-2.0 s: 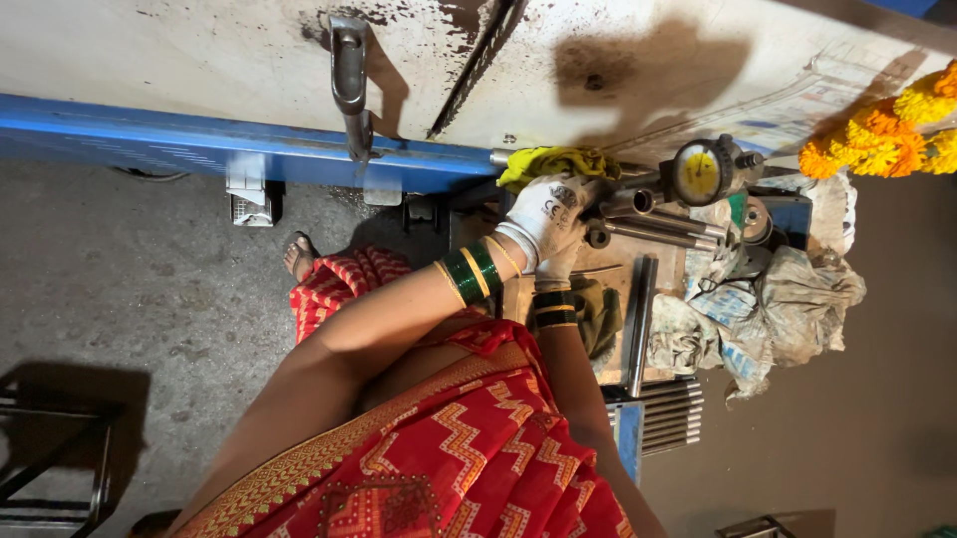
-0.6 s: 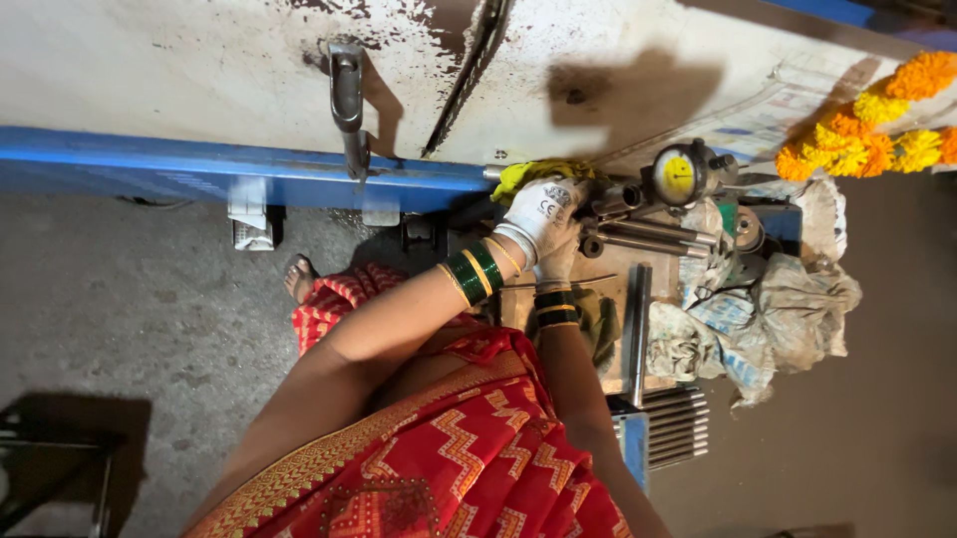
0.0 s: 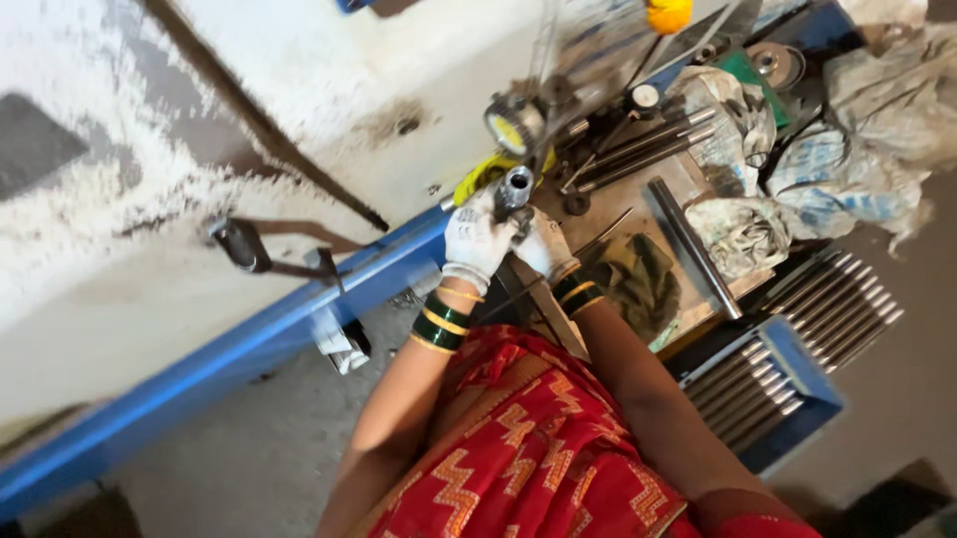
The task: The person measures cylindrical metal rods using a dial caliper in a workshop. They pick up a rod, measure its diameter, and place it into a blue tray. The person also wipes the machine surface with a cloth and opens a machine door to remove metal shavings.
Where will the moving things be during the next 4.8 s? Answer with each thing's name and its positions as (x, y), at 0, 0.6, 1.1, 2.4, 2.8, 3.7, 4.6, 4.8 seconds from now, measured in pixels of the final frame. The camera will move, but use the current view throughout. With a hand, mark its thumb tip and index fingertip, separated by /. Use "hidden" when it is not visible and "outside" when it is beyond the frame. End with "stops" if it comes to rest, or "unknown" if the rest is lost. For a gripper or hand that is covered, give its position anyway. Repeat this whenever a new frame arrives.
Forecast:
hollow steel rod: (513, 197) (492, 203) (491, 202) (541, 187) (543, 182) (528, 201) (517, 213) (517, 215)
dial bore gauge: (613, 134) (632, 129) (632, 131) (687, 99) (661, 117) (651, 154) (620, 204) (615, 209)
left hand: (519, 218)/(502, 183) (507, 220)/(502, 198) (508, 221)/(499, 204) (512, 198)/(518, 168) (519, 197)/(531, 165) (496, 205)/(515, 180) (502, 211)/(508, 191) (500, 215)/(503, 193)
right hand: (505, 234)/(509, 220) (609, 143)/(611, 137) (605, 122)/(608, 120) (614, 129)/(641, 60) (588, 150)/(620, 86) (565, 180)/(580, 133) (547, 203)/(564, 164) (544, 207)/(569, 167)

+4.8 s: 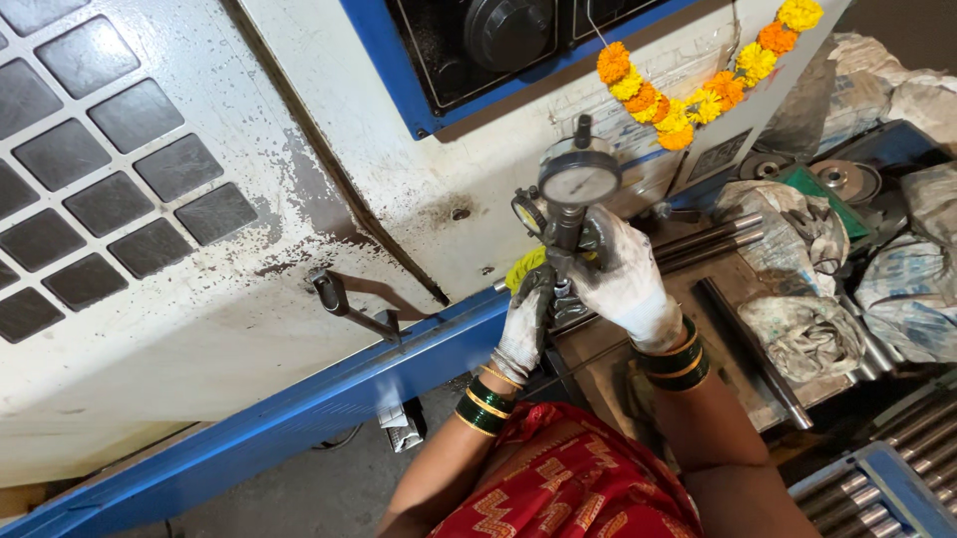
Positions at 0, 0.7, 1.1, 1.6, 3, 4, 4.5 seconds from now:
hollow steel rod: (559, 288) (558, 288) (558, 288) (560, 287) (563, 290) (538, 293) (539, 307)
dial bore gauge: (565, 227) (566, 233) (569, 234) (570, 238) (577, 246) (751, 188) (675, 244)
left hand: (543, 287)/(547, 269) (534, 286)/(541, 262) (541, 286)/(550, 267) (541, 284)/(545, 262) (542, 285)/(546, 266) (525, 309)/(526, 276) (550, 315)/(546, 289)
right hand: (551, 254)/(569, 224) (552, 255)/(567, 230) (554, 259)/(567, 233) (554, 263)/(570, 230) (555, 267)/(567, 240) (690, 203)/(734, 170) (655, 250)/(647, 243)

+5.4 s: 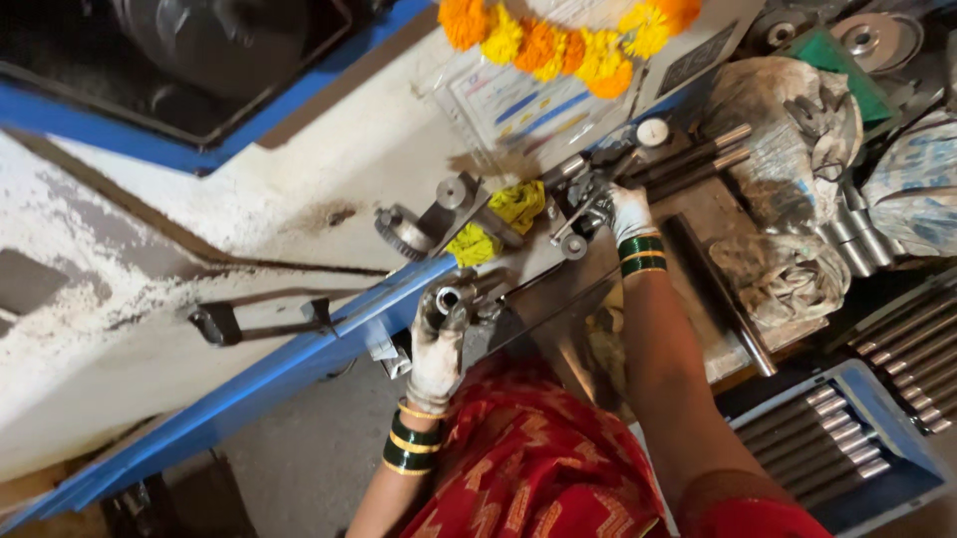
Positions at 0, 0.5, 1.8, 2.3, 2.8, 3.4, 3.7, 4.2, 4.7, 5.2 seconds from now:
hollow steel rod: (450, 303) (492, 337) outside (419, 515) (644, 464) (779, 518) (769, 525) (820, 472) (800, 454) (794, 455)
left hand: (464, 309)/(456, 278) (507, 344)/(497, 310) outside outside/(349, 525) (601, 420)/(613, 384) (712, 486)/(743, 495) (729, 535)/outside outside (704, 507)/(709, 506) (675, 495)/(687, 495)
right hand: (597, 167)/(600, 162) (592, 292)/(592, 272) (295, 505)/(283, 480) (487, 535)/(499, 504) outside/(643, 532) outside outside (787, 479)/(781, 502) (749, 461)/(756, 479) (753, 467)/(757, 469)

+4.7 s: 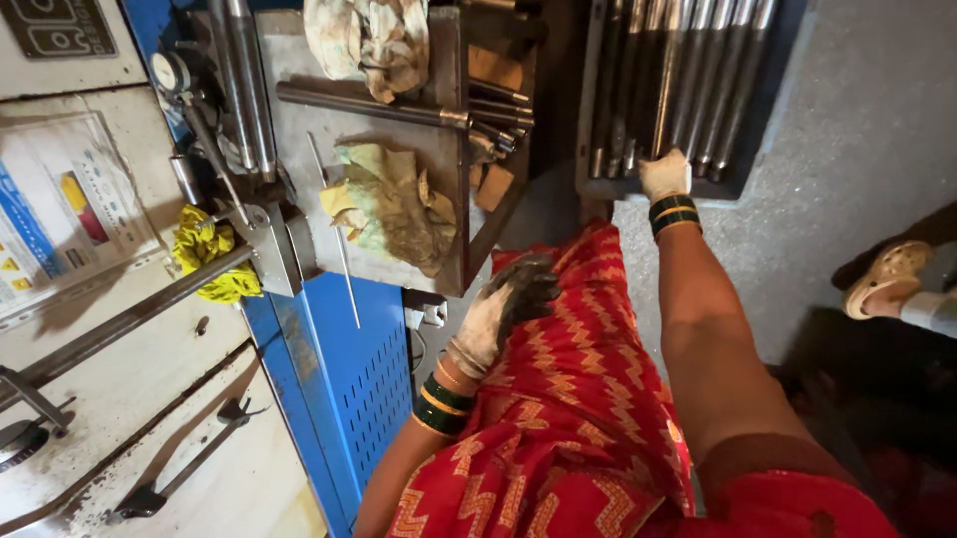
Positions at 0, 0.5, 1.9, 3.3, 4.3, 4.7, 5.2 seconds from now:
dial bore gauge: (202, 131) (202, 131) (224, 106) (164, 149) (182, 202) stops
left hand: (515, 281)/(540, 264) (507, 285)/(531, 267) (356, 287)/(354, 265) (368, 233)/(345, 210) (357, 219)/(329, 190) (347, 228)/(326, 201) (343, 236)/(302, 199)
right hand: (629, 143)/(656, 145) (635, 145)/(650, 136) (227, 97)/(216, 92) (202, 148)/(172, 123) (212, 206)/(196, 191) (208, 199)/(183, 180) (214, 197)/(187, 181)

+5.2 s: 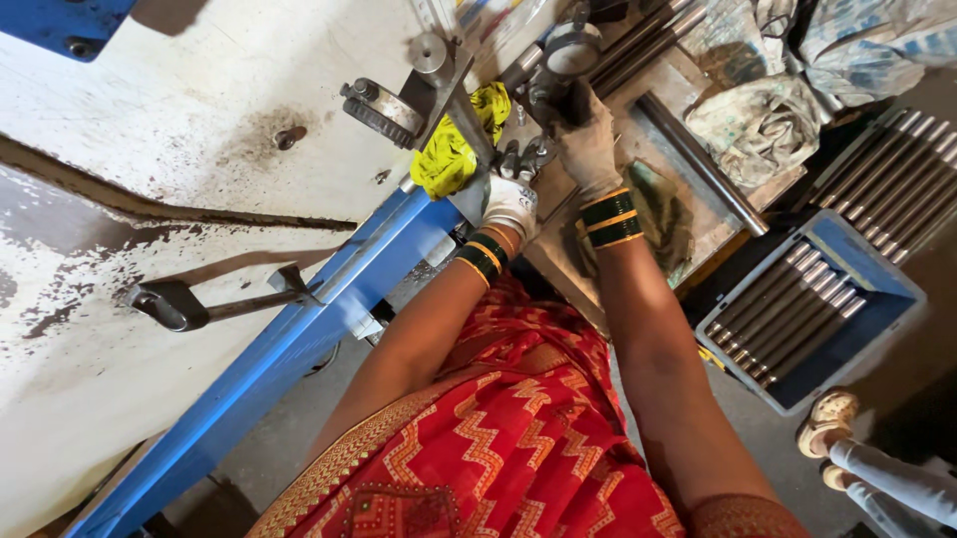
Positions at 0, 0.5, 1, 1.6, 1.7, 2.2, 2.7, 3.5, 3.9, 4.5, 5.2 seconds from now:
dial bore gauge: (558, 93) (522, 103) (529, 102) (563, 90) (567, 87) (542, 98) (556, 92) (575, 88) (561, 97) (551, 101) (564, 94)
small steel setting ring: (535, 151) (518, 162) (518, 156) (538, 143) stops
left hand: (539, 223)/(529, 169) (527, 220)/(521, 173) (527, 185)/(515, 167) (524, 180)/(530, 152) (524, 184)/(531, 156) (523, 183)/(530, 158) (527, 185)/(531, 159) (525, 192)/(529, 165) (528, 187)/(530, 155) (527, 192)/(530, 167) (531, 196)/(529, 160)
right hand: (548, 112)/(551, 84) (523, 121)/(531, 85) (517, 117)/(525, 82) (546, 110)/(552, 79) (548, 108)/(553, 77) (534, 114)/(543, 82) (545, 113)/(549, 82) (556, 108)/(562, 84) (548, 114)/(552, 86) (542, 115)/(546, 84) (546, 109)/(555, 77)

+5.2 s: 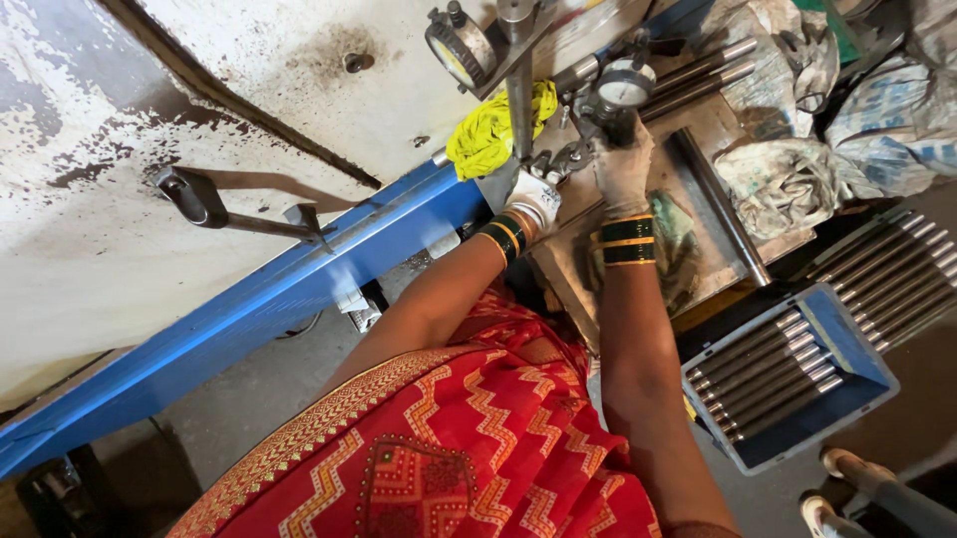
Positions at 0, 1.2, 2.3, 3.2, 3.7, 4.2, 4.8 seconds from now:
dial bore gauge: (612, 117) (705, 186) (616, 184) (646, 73) (631, 75) stops
small steel setting ring: (573, 155) (540, 240) (523, 241) (573, 157) stops
left hand: (554, 209)/(560, 175) (554, 264)/(564, 241) (541, 269)/(553, 248) (495, 302)/(512, 278) (474, 259)/(499, 255) (487, 260)/(516, 257) (572, 300)/(598, 291)
right hand: (592, 127)/(607, 99) (647, 220)/(654, 153) (574, 228)/(563, 164) (639, 69)/(626, 60) (631, 86)/(620, 66) (629, 80)/(632, 66) (760, 277)/(744, 270)

